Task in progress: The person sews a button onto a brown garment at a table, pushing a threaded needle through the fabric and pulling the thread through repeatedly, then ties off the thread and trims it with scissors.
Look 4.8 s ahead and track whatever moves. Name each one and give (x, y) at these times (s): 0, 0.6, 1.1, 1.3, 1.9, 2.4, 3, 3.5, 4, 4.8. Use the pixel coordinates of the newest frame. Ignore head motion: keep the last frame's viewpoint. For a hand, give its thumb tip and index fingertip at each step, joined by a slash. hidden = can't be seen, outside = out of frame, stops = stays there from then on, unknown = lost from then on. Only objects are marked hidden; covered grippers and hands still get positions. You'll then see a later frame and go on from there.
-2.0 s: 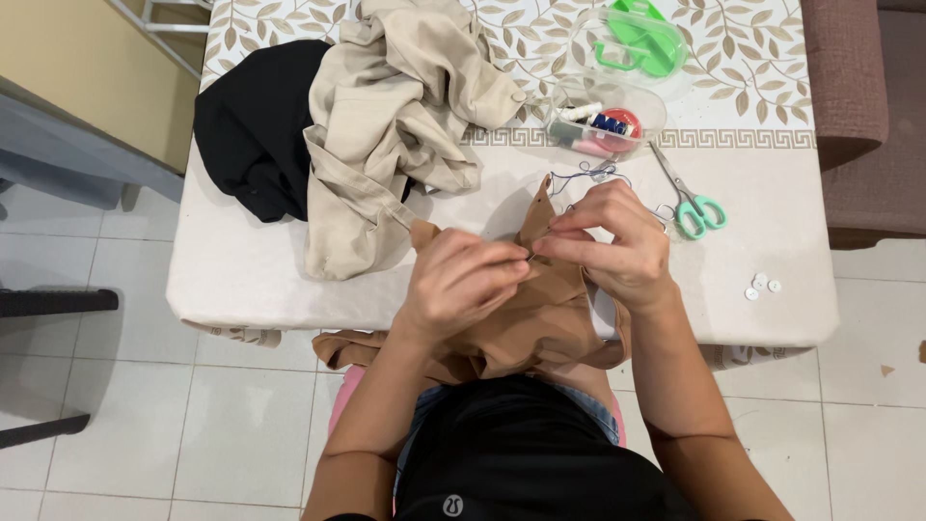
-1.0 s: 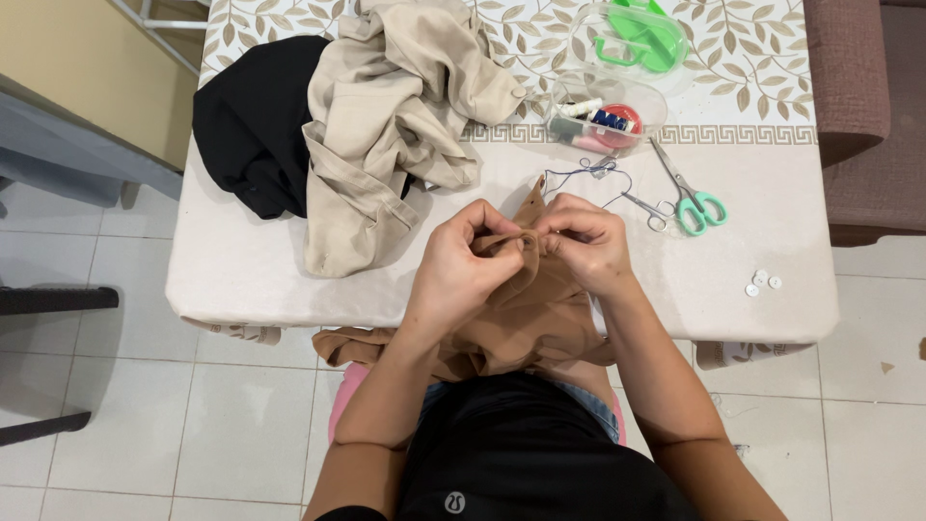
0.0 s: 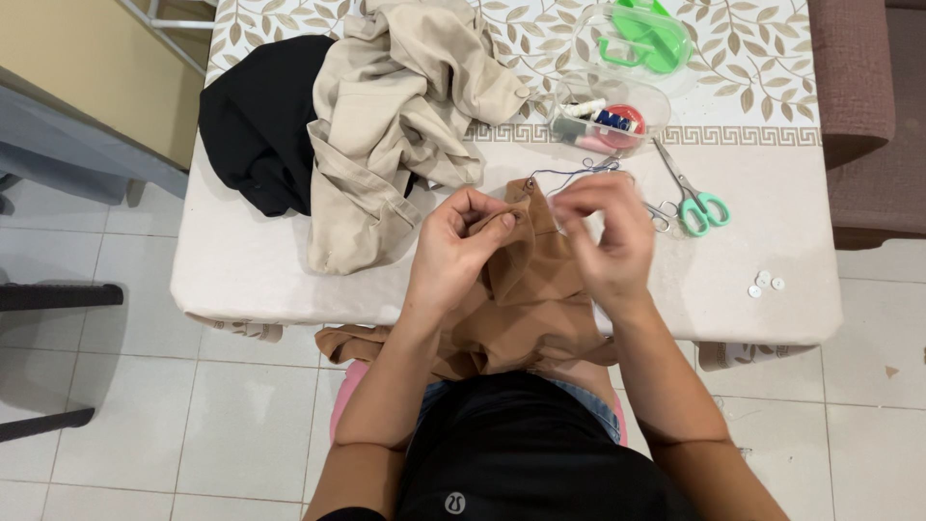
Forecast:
needle with dark thread: (518, 211) (514, 215) (522, 208) (530, 208) (559, 209) (548, 224) (563, 205) (553, 208) (552, 214) (560, 224)
left hand: (510, 217)/(506, 210) (507, 220)/(505, 211) (510, 227)/(508, 214) (475, 229)/(471, 210) (534, 283)/(542, 277) (536, 246)/(537, 231) (547, 229)/(552, 213) (540, 226)/(545, 210) (540, 227)/(543, 212) (543, 229)/(550, 218)
right hand: (559, 206)/(561, 200) (530, 221)/(531, 211) (534, 203)/(529, 197) (723, 107)/(731, 85) (605, 212)/(575, 204) (567, 215)/(559, 215) (574, 189)/(565, 189) (561, 207)/(552, 200) (574, 221)/(557, 213) (566, 230)/(565, 214)

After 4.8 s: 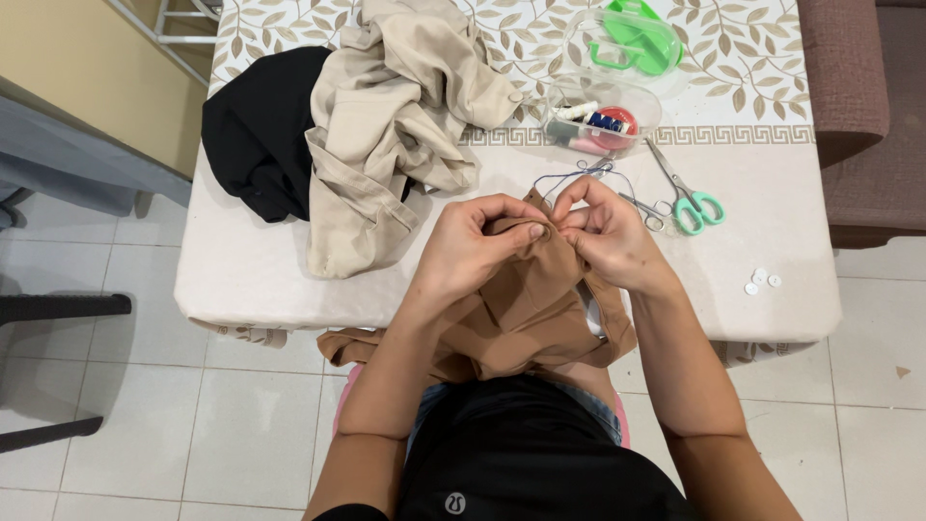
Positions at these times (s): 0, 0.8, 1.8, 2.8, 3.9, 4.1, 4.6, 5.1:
brown garment: (527, 313) (525, 313) (507, 293) (510, 299) (512, 301) (513, 306) stops
needle with dark thread: (553, 226) (536, 200) (579, 157) (550, 187) (560, 197) (528, 188) (613, 179) (530, 201)
left hand: (535, 230)/(542, 220) (531, 204)/(538, 205) (467, 164)/(470, 160) (489, 181)/(489, 176) (494, 174)/(493, 172) (510, 183)/(510, 178) (509, 183)/(507, 179) (515, 195)/(514, 184)
right hand: (560, 232)/(557, 215) (545, 218)/(545, 211) (598, 187)/(592, 170) (560, 198)/(564, 191) (561, 189)/(570, 169) (532, 190)/(538, 185) (630, 179)/(620, 170) (541, 211)/(538, 195)

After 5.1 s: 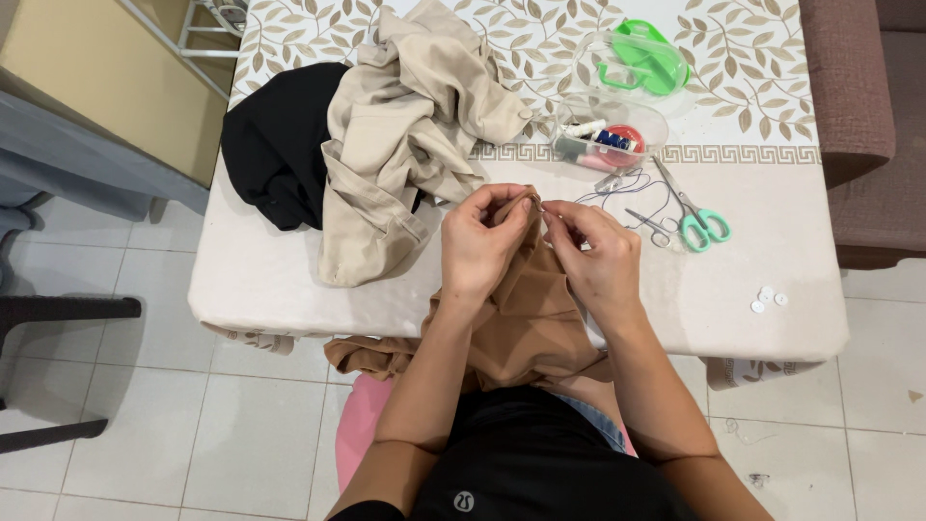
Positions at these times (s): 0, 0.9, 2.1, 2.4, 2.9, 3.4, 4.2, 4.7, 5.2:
brown garment: (527, 313) (526, 319) (530, 315) (527, 314) (520, 311) (525, 311) (506, 306) (516, 310) (521, 315)
needle with dark thread: (540, 208) (552, 224) (564, 192) (562, 197) (562, 176) (755, 146) (787, 158) (537, 178) (531, 212)
left hand: (525, 202)/(524, 192) (542, 239)/(546, 214) (519, 242)/(527, 220) (515, 244)/(526, 222) (513, 241)/(524, 218) (502, 230)/(509, 209) (467, 202)/(468, 184) (505, 214)/(508, 200) (519, 225)/(528, 219)
right hand: (550, 219)/(548, 203) (551, 225)/(567, 204) (593, 188)/(575, 183) (577, 188)/(571, 186) (588, 180)/(577, 182) (764, 112)/(759, 117) (828, 139)/(834, 123) (558, 183)/(544, 175) (552, 212)/(541, 214)

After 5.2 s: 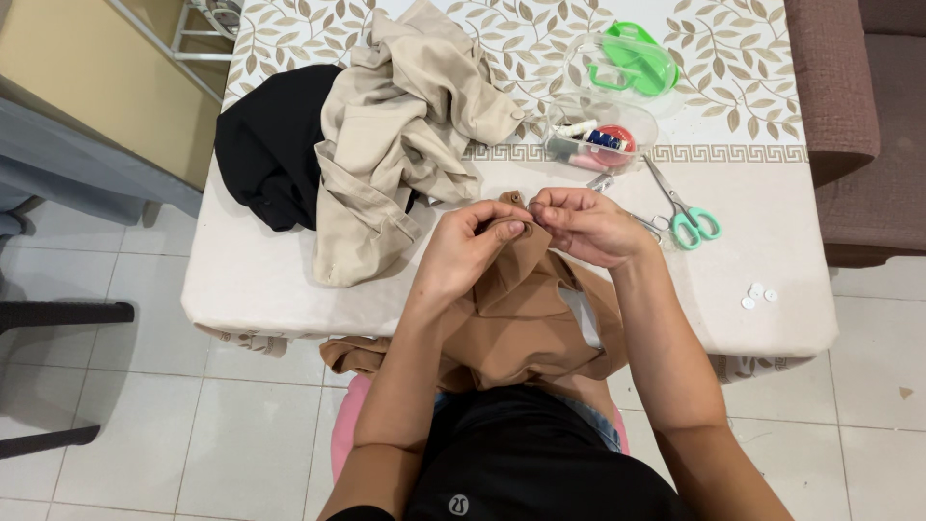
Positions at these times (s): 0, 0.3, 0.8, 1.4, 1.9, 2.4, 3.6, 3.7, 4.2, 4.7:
needle with dark thread: (531, 213) (548, 209) (578, 217) (626, 217) (567, 256) (567, 249) (566, 246) (566, 246) (565, 246) (567, 253)
left hand: (519, 226)/(528, 220) (518, 217)/(523, 215) (524, 238)/(527, 217) (547, 264)/(547, 262) (548, 271)/(548, 265) (539, 267)/(538, 247) (542, 255)/(543, 242) (542, 253)/(541, 241) (545, 255)/(541, 243) (543, 256)/(541, 250)
right hand: (552, 212)/(541, 215) (567, 203)/(561, 207) (593, 207)/(591, 216) (658, 201)/(660, 199) (593, 249)/(577, 244) (593, 246)/(575, 240) (574, 249)/(569, 240) (571, 250)/(568, 242) (569, 252)/(566, 244) (567, 257)/(567, 247)

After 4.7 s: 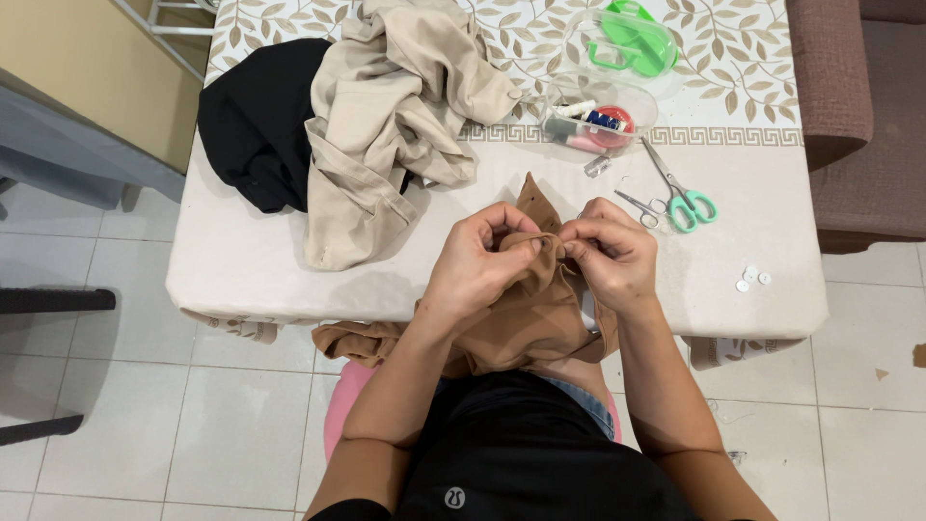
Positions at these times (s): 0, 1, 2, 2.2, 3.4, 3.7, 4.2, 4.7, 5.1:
brown garment: (527, 314) (535, 324) (533, 318) (533, 318) (526, 298) (525, 306) (528, 307) (507, 294) (520, 305)
needle with dark thread: (561, 242) (558, 273) (558, 248) (559, 245) (538, 212) (545, 212) (592, 219) (601, 181) (540, 203)
left hand: (537, 245)/(535, 238) (553, 279)/(541, 291) (537, 274)/(532, 258) (536, 269)/(533, 254) (531, 220)/(535, 214) (534, 216)/(541, 212) (527, 200)/(533, 203) (461, 173)/(464, 169) (508, 199)/(507, 194)
right hand: (561, 245)/(561, 235) (589, 247)/(580, 252) (581, 244)/(561, 245) (579, 246)/(560, 245) (600, 190)/(608, 174) (546, 218)/(550, 212) (637, 199)/(631, 209) (635, 192)/(610, 175) (558, 201)/(566, 192)

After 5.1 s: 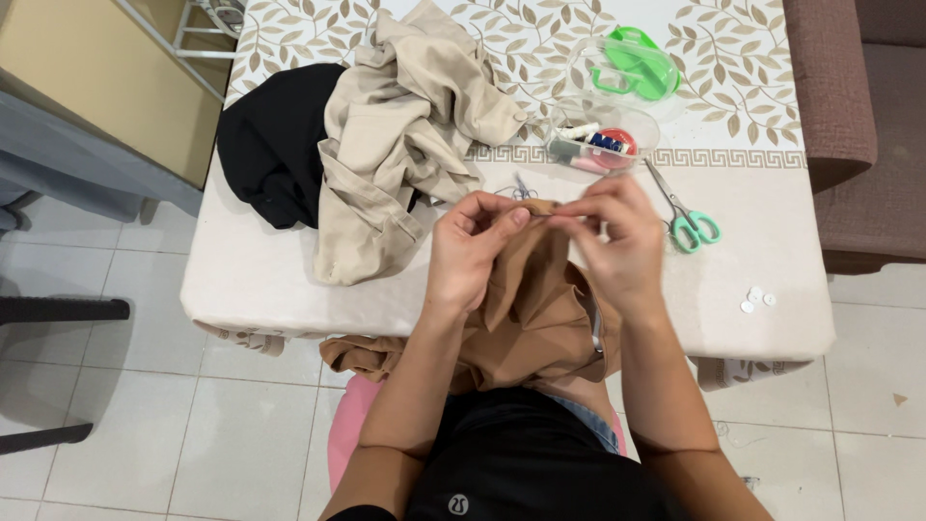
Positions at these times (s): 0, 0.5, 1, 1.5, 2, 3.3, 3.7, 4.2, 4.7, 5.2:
brown garment: (527, 316) (514, 307) (510, 304) (515, 306) (519, 308) (528, 319) (529, 321) (536, 326) stops
needle with dark thread: (547, 216) (608, 187) (712, 173) (551, 197) (656, 177) (541, 221) (547, 229) (557, 235) (543, 250) (541, 235)
left hand: (516, 212)/(515, 207) (491, 195)/(488, 193) (455, 191)/(455, 189) (494, 196)/(495, 188) (487, 201)/(484, 193) (530, 227)/(527, 211) (533, 233)/(530, 215) (542, 248)/(546, 227) (530, 251)/(530, 231) (535, 257)/(538, 239)
right hand: (565, 214)/(573, 206) (616, 193)/(617, 179) (720, 160)/(718, 163) (557, 209)/(561, 190) (654, 178)/(663, 193) (549, 232)/(552, 218) (557, 235)/(556, 224) (564, 235)/(590, 228) (562, 257)/(557, 245) (567, 251)/(582, 221)

